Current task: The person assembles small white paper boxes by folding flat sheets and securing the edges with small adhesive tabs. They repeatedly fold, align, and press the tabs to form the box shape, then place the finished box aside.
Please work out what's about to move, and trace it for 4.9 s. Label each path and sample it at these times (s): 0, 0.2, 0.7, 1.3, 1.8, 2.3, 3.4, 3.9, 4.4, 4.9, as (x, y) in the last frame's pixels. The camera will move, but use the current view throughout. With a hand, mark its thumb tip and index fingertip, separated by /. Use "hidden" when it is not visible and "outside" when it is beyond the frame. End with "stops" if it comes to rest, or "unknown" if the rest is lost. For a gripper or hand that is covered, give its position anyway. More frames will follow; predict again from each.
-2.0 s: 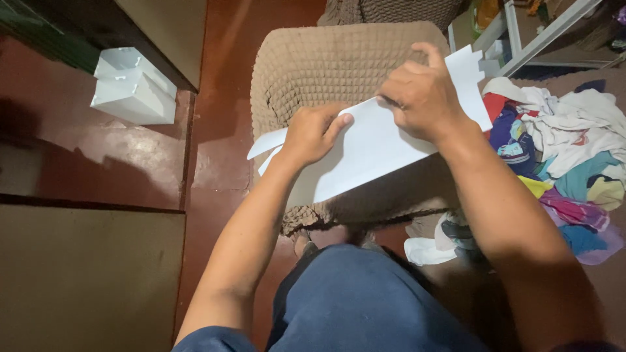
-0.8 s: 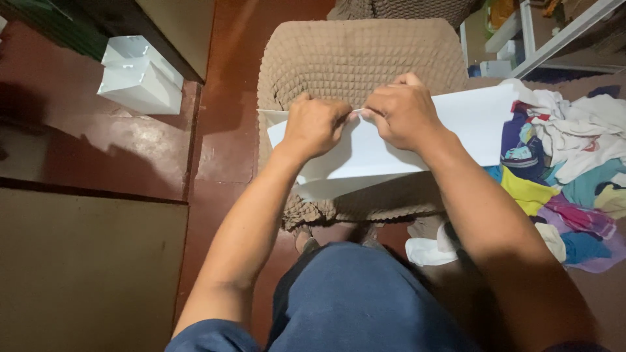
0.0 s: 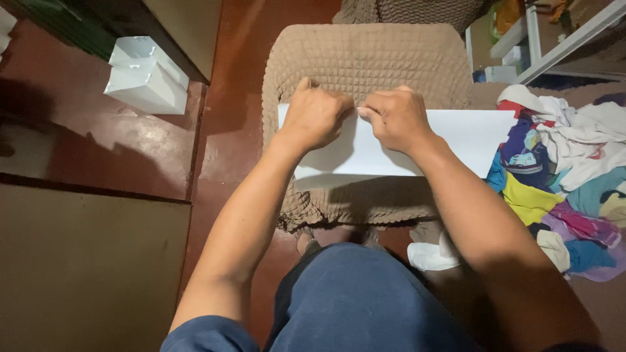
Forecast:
white translucent folding box: (381, 152) (382, 152) (370, 139) (348, 121) (369, 124) (315, 159) (254, 132) (272, 111) stops
left hand: (348, 110)/(345, 112) (350, 108)/(339, 112) (339, 99)/(335, 103) (291, 83)/(285, 60) (353, 145)/(341, 110) (297, 127)/(295, 128) (283, 148)/(266, 131) (281, 145)/(282, 141) (288, 135)/(283, 132) (287, 134)/(283, 127)
right hand: (360, 112)/(368, 114) (363, 108)/(370, 113) (370, 101)/(376, 105) (413, 103)/(416, 103) (416, 86)/(408, 79) (331, 225)/(324, 181) (293, 139)/(294, 136) (305, 126)/(303, 122) (301, 126)/(298, 119) (299, 129)/(297, 124)

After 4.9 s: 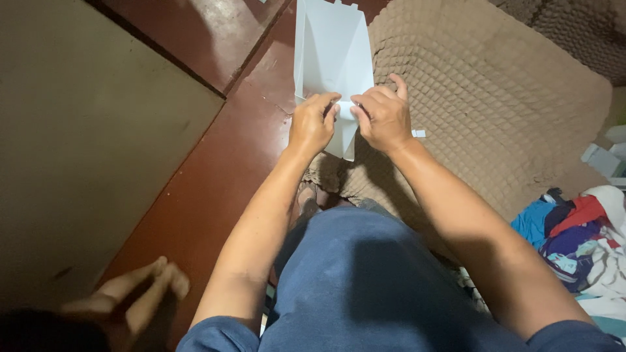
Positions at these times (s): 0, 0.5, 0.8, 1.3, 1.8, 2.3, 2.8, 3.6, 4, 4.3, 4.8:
white translucent folding box: (335, 73) (334, 75) (330, 76) (344, 72) (330, 65) (329, 96) (329, 64) (329, 75) stops
left hand: (337, 106)/(338, 96) (346, 112)/(341, 112) (333, 121)/(342, 121) (303, 122)/(316, 113) (329, 100)/(343, 78) (300, 97)/(310, 89) (331, 97)/(333, 95) (334, 112)/(331, 99) (333, 118)/(337, 112) (332, 126)/(335, 118) (295, 112)/(308, 113)
right hand: (353, 109)/(354, 103) (351, 114)/(357, 114) (352, 122)/(355, 118) (397, 87)/(381, 79) (349, 103)/(348, 103) (362, 120)/(365, 110) (359, 95)/(361, 80) (350, 106)/(351, 100) (356, 109)/(355, 109) (358, 119)/(355, 116) (364, 72)/(356, 68)

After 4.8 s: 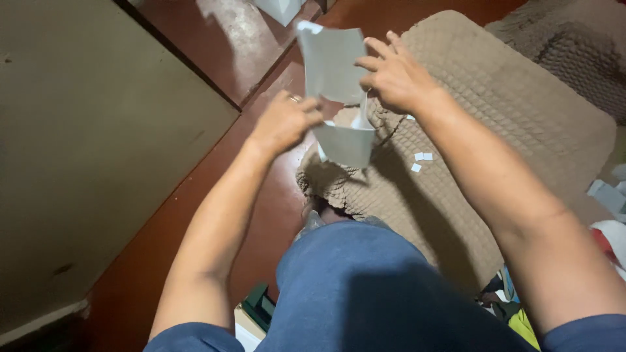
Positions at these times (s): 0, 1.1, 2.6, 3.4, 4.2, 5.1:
white translucent folding box: (340, 93) (347, 113) (340, 71) (296, 65) (327, 124) (347, 115)
left hand: (306, 125)/(319, 127) (324, 114)/(333, 102) (268, 81)/(212, 69) (320, 88)/(326, 84) (346, 106)/(340, 100) (309, 111)/(291, 77)
right hand: (374, 94)/(367, 90) (355, 107)/(357, 103) (441, 30)/(439, 43) (376, 84)/(379, 27) (360, 106)/(365, 96) (383, 67)/(380, 82)

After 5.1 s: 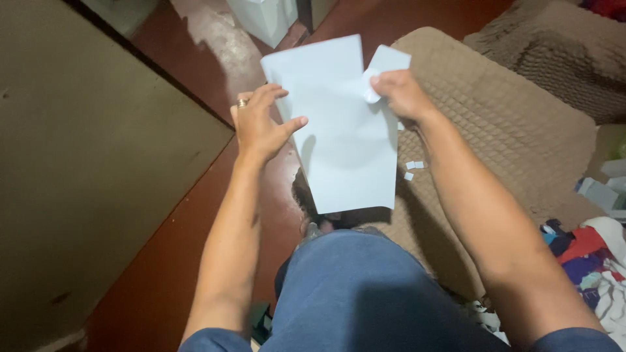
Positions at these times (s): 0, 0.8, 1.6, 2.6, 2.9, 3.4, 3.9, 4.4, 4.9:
white translucent folding box: (340, 127) (347, 107) (353, 111) (329, 113) (340, 133) (339, 101) (354, 101) (346, 105) (330, 107)
small white tab: hidden hidden hidden hidden hidden (356, 114) (417, 130) hidden hidden
left hand: (303, 125)/(284, 93) (337, 112)/(326, 116) (339, 115)/(333, 113) (324, 110)/(323, 110) (328, 97)/(333, 100) (351, 99)/(353, 107) (351, 88)/(346, 92) (347, 104)/(340, 107) (321, 128)/(317, 93)
right hand: (373, 80)/(371, 94) (341, 107)/(351, 90) (343, 104)/(335, 85) (343, 100)/(339, 93) (334, 112)/(341, 85) (358, 114)/(363, 115) (422, 133)/(426, 135) (368, 120)/(375, 90) (357, 126)/(365, 88)

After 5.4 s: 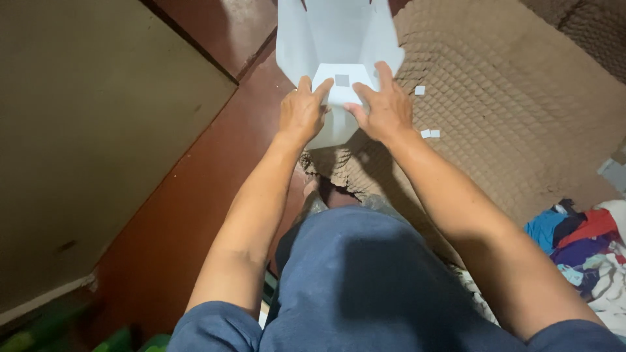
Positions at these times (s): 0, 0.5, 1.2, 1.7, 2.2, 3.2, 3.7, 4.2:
white translucent folding box: (337, 66) (337, 70) (340, 63) (338, 62) (343, 60) (341, 59) (319, 58) (355, 75)
left hand: (325, 108)/(331, 78) (331, 100)/(329, 94) (327, 104)/(334, 99) (317, 99)/(314, 102) (318, 98)/(318, 99) (308, 108)/(315, 99) (281, 103)/(295, 94) (321, 97)/(313, 91)
right hand: (352, 102)/(355, 85) (352, 101)/(354, 95) (350, 101)/(348, 98) (364, 99)/(367, 100) (357, 96)/(356, 91) (361, 103)/(364, 106) (384, 73)/(365, 55) (344, 85)/(347, 74)

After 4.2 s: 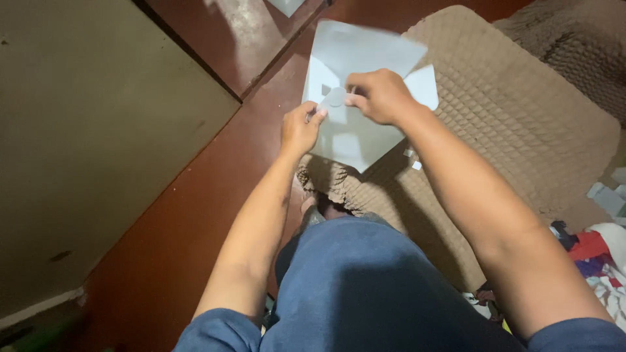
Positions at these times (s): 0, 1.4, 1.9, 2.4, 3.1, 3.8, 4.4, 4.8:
left hand: (324, 113)/(317, 108) (331, 132)/(328, 120) (343, 128)/(345, 128) (349, 124)/(347, 127) (358, 124)/(364, 125) (359, 124)/(361, 125) (329, 128)/(327, 130) (337, 128)/(337, 128)
right hand: (347, 102)/(350, 92) (360, 131)/(360, 123) (364, 130)/(361, 129) (378, 125)/(382, 125) (384, 121)/(388, 119) (394, 123)/(396, 121) (367, 130)/(367, 122) (350, 129)/(347, 128)

